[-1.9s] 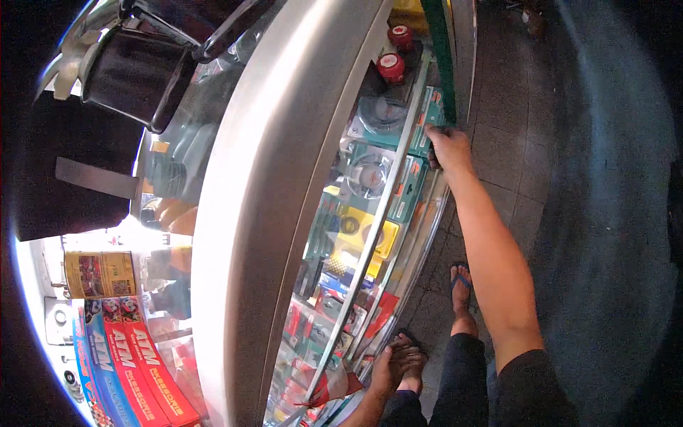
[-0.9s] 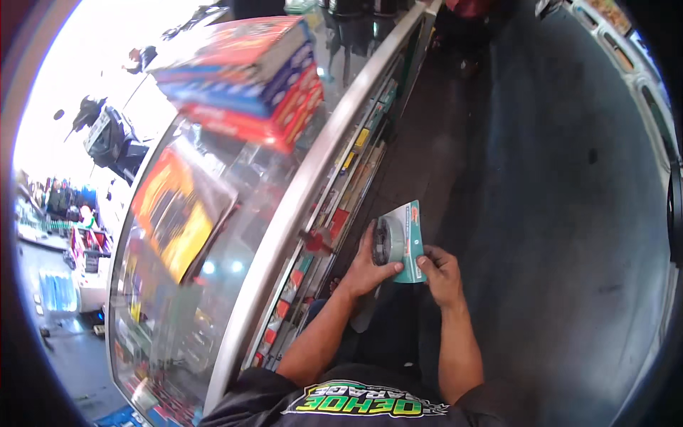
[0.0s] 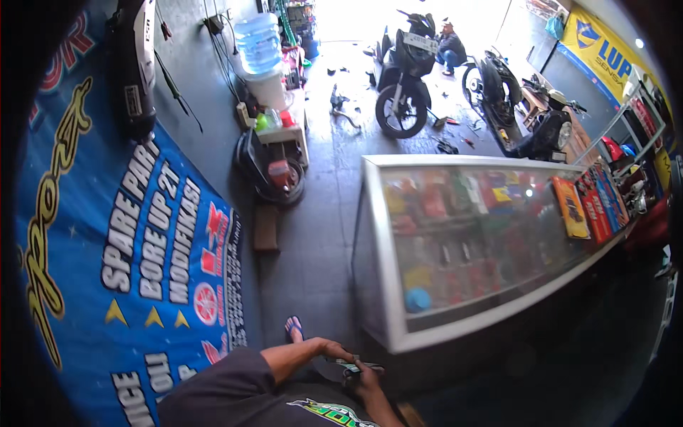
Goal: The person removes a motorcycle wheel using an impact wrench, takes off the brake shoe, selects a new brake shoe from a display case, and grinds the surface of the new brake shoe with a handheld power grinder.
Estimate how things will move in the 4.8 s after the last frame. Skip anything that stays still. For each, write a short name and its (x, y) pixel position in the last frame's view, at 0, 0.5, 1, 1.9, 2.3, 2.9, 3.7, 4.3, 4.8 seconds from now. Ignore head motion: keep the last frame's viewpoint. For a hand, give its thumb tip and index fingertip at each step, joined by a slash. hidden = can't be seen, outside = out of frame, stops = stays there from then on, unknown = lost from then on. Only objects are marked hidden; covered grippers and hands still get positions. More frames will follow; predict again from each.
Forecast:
teal brake shoe blister pack: (357, 367) (275, 240) (280, 156) (367, 63) (346, 44) (336, 23) (369, 54) (367, 76) (368, 64)
silver brake shoe pair: hidden hidden hidden hidden (342, 43) (333, 22) (369, 53) (367, 75) (368, 62)
detached black motorcycle wheel: hidden (376, 51) (376, 51) (376, 51) (376, 51) (376, 51) (376, 51) (378, 51) (380, 37)
left hand: (354, 360)/(349, 357) (265, 227)/(282, 238) (270, 150)/(280, 145) (364, 60)/(365, 71) (346, 41)/(339, 50) (329, 18)/(326, 21) (352, 37)/(350, 39) (370, 58)/(376, 58) (383, 29)/(384, 33)
right hand: (357, 357)/(351, 359) (270, 218)/(268, 237) (272, 128)/(273, 144) (367, 54)/(364, 58) (346, 35)/(346, 40) (341, 20)/(341, 21) (367, 52)/(370, 54) (366, 74)/(367, 76) (375, 42)/(376, 44)

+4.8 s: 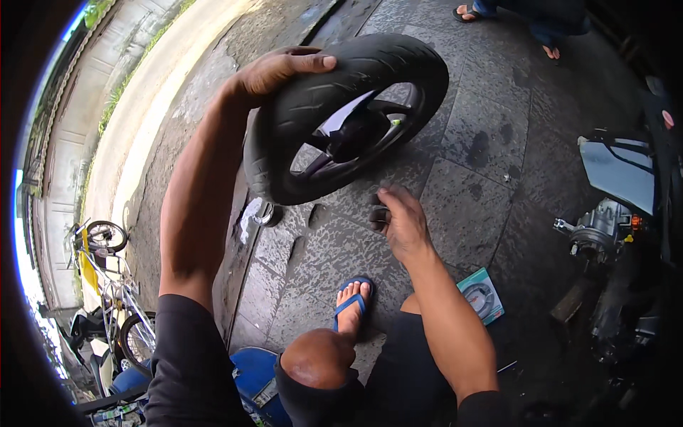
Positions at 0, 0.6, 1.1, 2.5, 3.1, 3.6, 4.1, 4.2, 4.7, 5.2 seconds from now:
detached black motorcycle wheel: (347, 120) (358, 115) (356, 113) (328, 118) (300, 143) (324, 204) (349, 191) (359, 185) stops
left hand: (338, 61)/(342, 71) (367, 47)/(337, 53) (361, 38)/(334, 50) (292, 37)/(284, 56) (216, 102)/(230, 115) (277, 266)/(301, 249) (347, 255)/(355, 260) (356, 263)/(363, 270) (371, 197)/(364, 195) (371, 205)/(364, 200)
right hand: (386, 186)/(383, 178) (341, 140)/(338, 144) (339, 137)/(334, 144) (360, 173)/(361, 174) (408, 175)/(406, 177) (462, 286)/(460, 288) (485, 297)/(482, 297) (487, 304)/(485, 304) (489, 315)/(512, 307) (486, 311)/(517, 305)

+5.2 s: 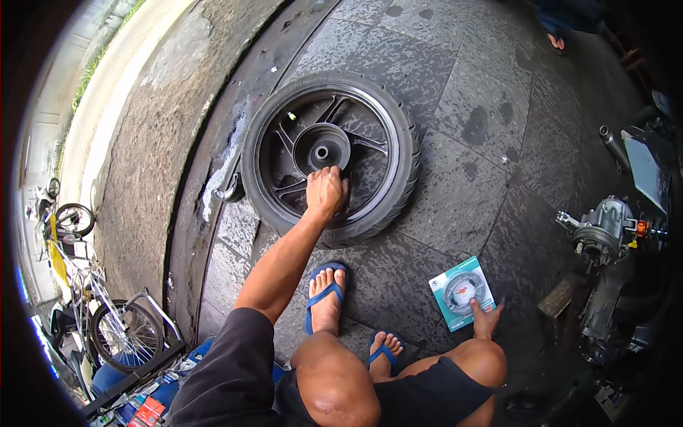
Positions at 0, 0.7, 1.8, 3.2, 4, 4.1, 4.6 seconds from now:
teal brake shoe blister pack: (462, 292) (475, 286) (493, 270) outside hidden hidden hidden
silver brake shoe pair: (464, 292) (471, 281) (491, 262) outside hidden hidden hidden
left hand: (347, 177)/(339, 171) (346, 176)/(339, 168) (368, 185)/(358, 171) outside/(584, 358) unknown
right hand: (473, 299)/(504, 293) (499, 284)/(498, 280) (510, 268)/(508, 268) outside/(559, 410) unknown

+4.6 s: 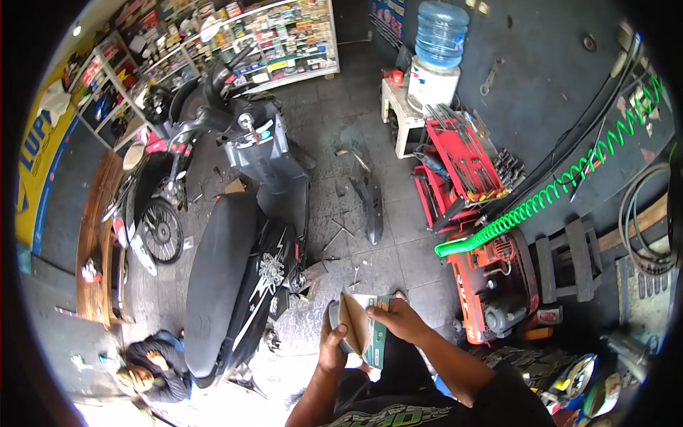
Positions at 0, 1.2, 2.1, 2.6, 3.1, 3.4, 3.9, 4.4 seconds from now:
teal brake shoe blister pack: (359, 328) (371, 128) (373, 34) (368, 70) (359, 109) (356, 107) (362, 99) (361, 100)
silver brake shoe pair: (339, 323) (357, 136) (374, 37) (372, 71) (361, 112) (357, 112) (361, 103) (361, 105)
corded angle grinder: hidden hidden (369, 145) (345, 133) (338, 145) (339, 142) (344, 131) (344, 131)
left hand: (342, 327)/(340, 303) (362, 154)/(336, 161) (366, 61)/(368, 60) (354, 88)/(372, 95) (353, 124)/(368, 130) (352, 126)/(365, 133) (353, 117)/(361, 122) (354, 120)/(363, 132)
right hand: (368, 308)/(368, 316) (427, 192)/(431, 193) (366, 144)/(374, 153) (336, 125)/(337, 140) (337, 139)/(332, 149) (340, 141)/(333, 147) (358, 128)/(359, 128) (355, 124)/(359, 125)

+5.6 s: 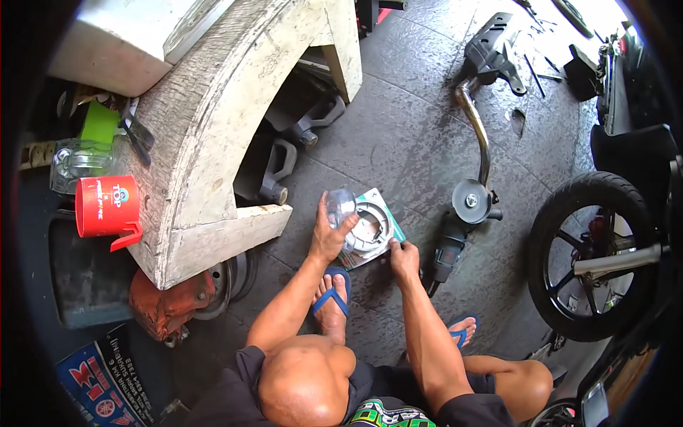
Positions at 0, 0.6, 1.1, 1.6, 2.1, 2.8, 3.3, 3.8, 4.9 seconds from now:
teal brake shoe blister pack: (363, 224) (332, 211) (322, 215) stops
silver brake shoe pair: (368, 230) (364, 200) stops
corded angle grinder: (459, 224) (459, 224) (459, 224) (461, 223) (435, 202) (442, 199) (441, 188) (433, 187) (442, 187)
left hand: (353, 214)/(329, 190) (346, 185)/(306, 179) (355, 200)/(355, 175) (411, 218)/(407, 204) (432, 203)/(433, 192) (435, 182)/(433, 161) (437, 159)/(448, 159) (425, 163)/(439, 160) (438, 174)/(444, 166)
right hand: (394, 236)/(394, 243) (385, 244)/(390, 253) (456, 227)/(460, 228) (432, 242)/(465, 238) (406, 235)/(452, 213) (462, 245)/(469, 244) (469, 278)/(459, 287) (419, 319)/(438, 305) (417, 286)/(422, 288)

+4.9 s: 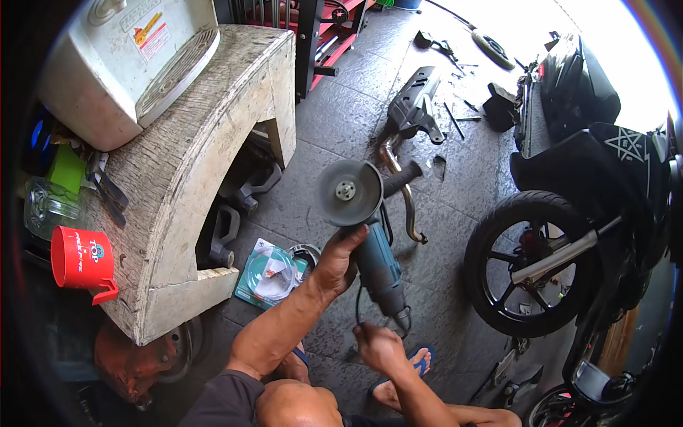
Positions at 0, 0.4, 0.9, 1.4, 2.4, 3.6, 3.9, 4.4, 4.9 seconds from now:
corded angle grinder: (367, 237) (345, 257) (353, 226) (361, 233) (342, 233) stops
left hand: (369, 227)/(374, 219) (357, 254)/(361, 243) (364, 223)/(362, 216) (367, 225)/(355, 219) (321, 293)/(336, 275) unknown
right hand: (366, 326)/(371, 328) (504, 281)/(492, 286) (485, 341)/(487, 343) (395, 333)/(412, 320) unknown

